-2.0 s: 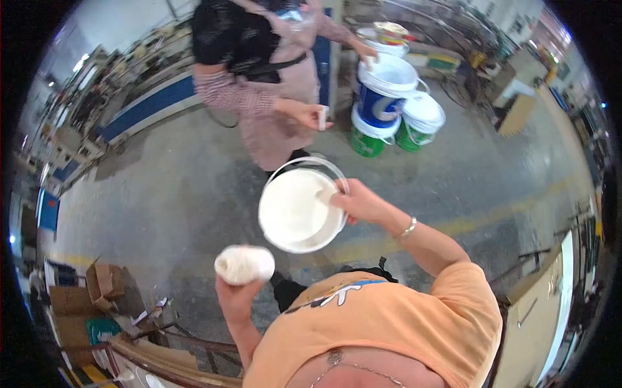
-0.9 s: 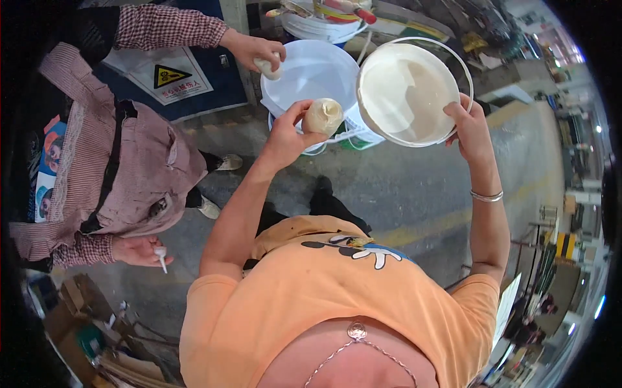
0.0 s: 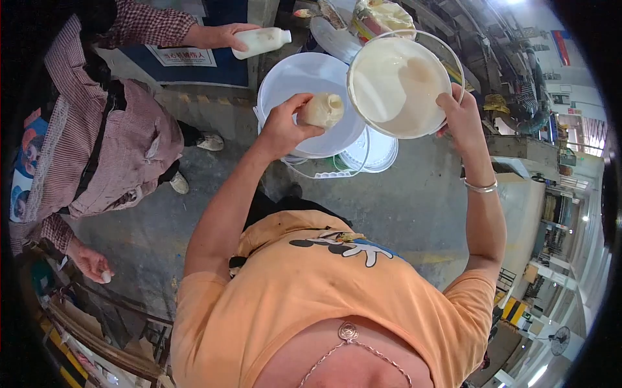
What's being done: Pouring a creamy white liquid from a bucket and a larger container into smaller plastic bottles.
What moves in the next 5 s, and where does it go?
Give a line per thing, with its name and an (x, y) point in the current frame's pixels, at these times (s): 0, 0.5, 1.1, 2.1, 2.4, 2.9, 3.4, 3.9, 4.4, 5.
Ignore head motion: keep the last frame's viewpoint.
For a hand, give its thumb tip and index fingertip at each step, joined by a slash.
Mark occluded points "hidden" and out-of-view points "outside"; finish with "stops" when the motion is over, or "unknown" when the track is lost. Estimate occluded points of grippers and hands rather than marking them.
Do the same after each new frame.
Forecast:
small white bucket: (399, 87) (391, 75) (390, 73) (393, 77) (394, 79) (395, 81) stops
right hand: (438, 95)/(433, 98) (429, 75)/(427, 83) (431, 71)/(427, 80) (435, 76)/(433, 85) (436, 78)/(433, 87) (438, 80)/(437, 91) stops

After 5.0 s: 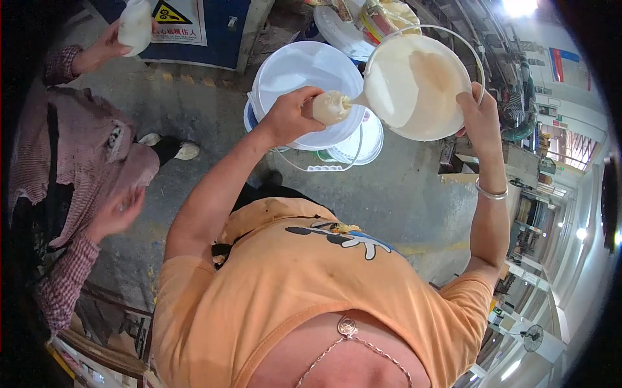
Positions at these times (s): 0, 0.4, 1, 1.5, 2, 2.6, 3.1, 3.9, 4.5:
small white bucket: (417, 87) (418, 88) (418, 91) (418, 96) (416, 98) (420, 99) stops
right hand: (460, 92)/(455, 100) (461, 93)/(456, 101) (461, 97)/(456, 104) (461, 100)/(456, 107) (458, 102)/(457, 111) (463, 106)/(460, 114) stops

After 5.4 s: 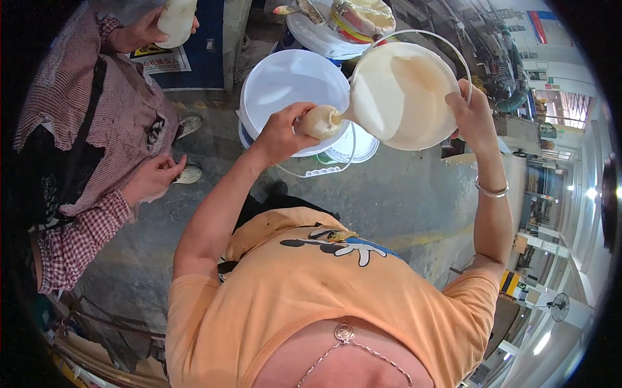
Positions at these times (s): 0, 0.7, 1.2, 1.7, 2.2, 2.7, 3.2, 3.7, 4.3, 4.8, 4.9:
small white bucket: (404, 96) (407, 99) (408, 100) (409, 101) (411, 103) (412, 105) (410, 104) (411, 106) stops

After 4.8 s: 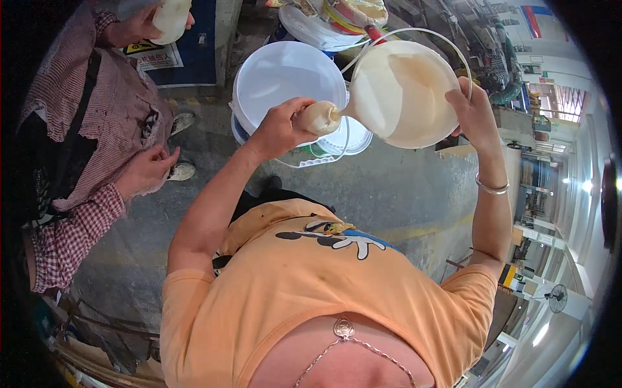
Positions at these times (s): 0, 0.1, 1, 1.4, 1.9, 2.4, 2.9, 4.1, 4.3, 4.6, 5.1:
small white bucket: (405, 94) (405, 94) (406, 95) (406, 98) (405, 103) (401, 105) (396, 107) (381, 111) (373, 111) (358, 116) (348, 125)
wide cream-stained plastic bottle: (320, 118) (320, 117) (322, 118) (322, 119) (324, 122) (324, 123) (325, 123) (315, 119) (301, 117) (277, 113) (265, 110)
left hand: (317, 137)/(317, 104) (318, 136)/(317, 104) (320, 136)/(320, 103) (319, 138)/(320, 105) (322, 140)/(322, 107) (322, 140)/(322, 109) (322, 139)/(322, 110) (313, 138)/(311, 107) (303, 138)/(298, 108) (281, 131)/(274, 104) (271, 127)/(264, 97)
right hand: (450, 90)/(446, 96) (449, 90)/(446, 96) (450, 90)/(447, 98) (449, 94)/(446, 101) (448, 99)/(445, 108) (440, 102)/(438, 108) (433, 104)/(431, 108) (412, 119)/(404, 119) (404, 123)/(396, 122) (386, 126)/(380, 127) (372, 137)/(366, 137)

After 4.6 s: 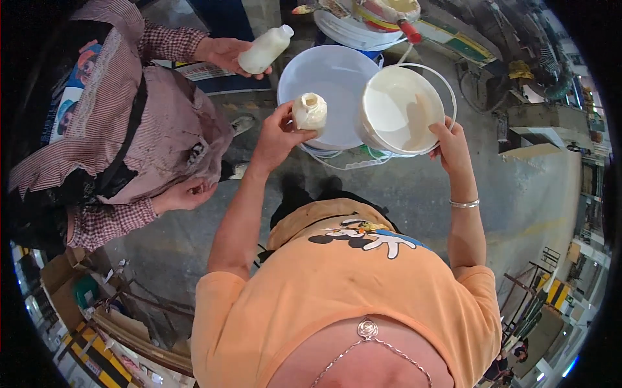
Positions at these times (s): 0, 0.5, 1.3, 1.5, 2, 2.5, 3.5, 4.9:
small white bucket: (400, 112) (393, 123) (391, 126) (393, 128) (395, 130) stops
wide cream-stained plastic bottle: (310, 113) (307, 107) (313, 92) (317, 98) (269, 91) (266, 91) (230, 92) (199, 60)
left hand: (315, 132)/(307, 103) (300, 127)/(293, 97) (305, 111)/(291, 85) (308, 116)/(293, 88) (274, 105)/(256, 84) (233, 94)/(247, 90) (214, 87)/(239, 69) (293, 55)/(220, 44)
right hand: (432, 122)/(426, 124) (420, 136)/(413, 136) (419, 140)/(413, 142) (421, 141)/(415, 144) (421, 142)/(414, 142) (423, 145)/(417, 143) stops

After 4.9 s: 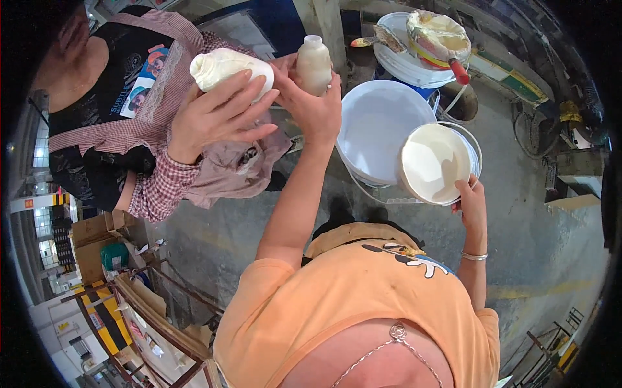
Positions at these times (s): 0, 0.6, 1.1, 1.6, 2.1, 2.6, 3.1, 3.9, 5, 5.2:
small white bucket: (434, 164) (442, 174) (445, 164) (464, 124) (470, 106) (475, 99) (478, 93) stops
slim white plastic bottle: (314, 66) (361, 101) (377, 140) (395, 138) (411, 134) (417, 132) stops
left hand: (336, 78)/(274, 63) (387, 119)/(326, 73) (385, 160)/(352, 109) (395, 150)/(381, 102) (406, 146)/(395, 97) (409, 146)/(394, 93) (408, 145)/(394, 91) (408, 144)/(397, 92) (407, 140)/(398, 92) (408, 139)/(399, 93)
right hand: (459, 179)/(454, 180) (466, 190)/(461, 193) (469, 179)/(465, 181) (499, 129)/(497, 139) (507, 98)/(510, 112) (514, 91)/(516, 104) (517, 83)/(520, 98) (520, 85)/(521, 98) (514, 81)/(518, 94) (514, 80)/(517, 92)

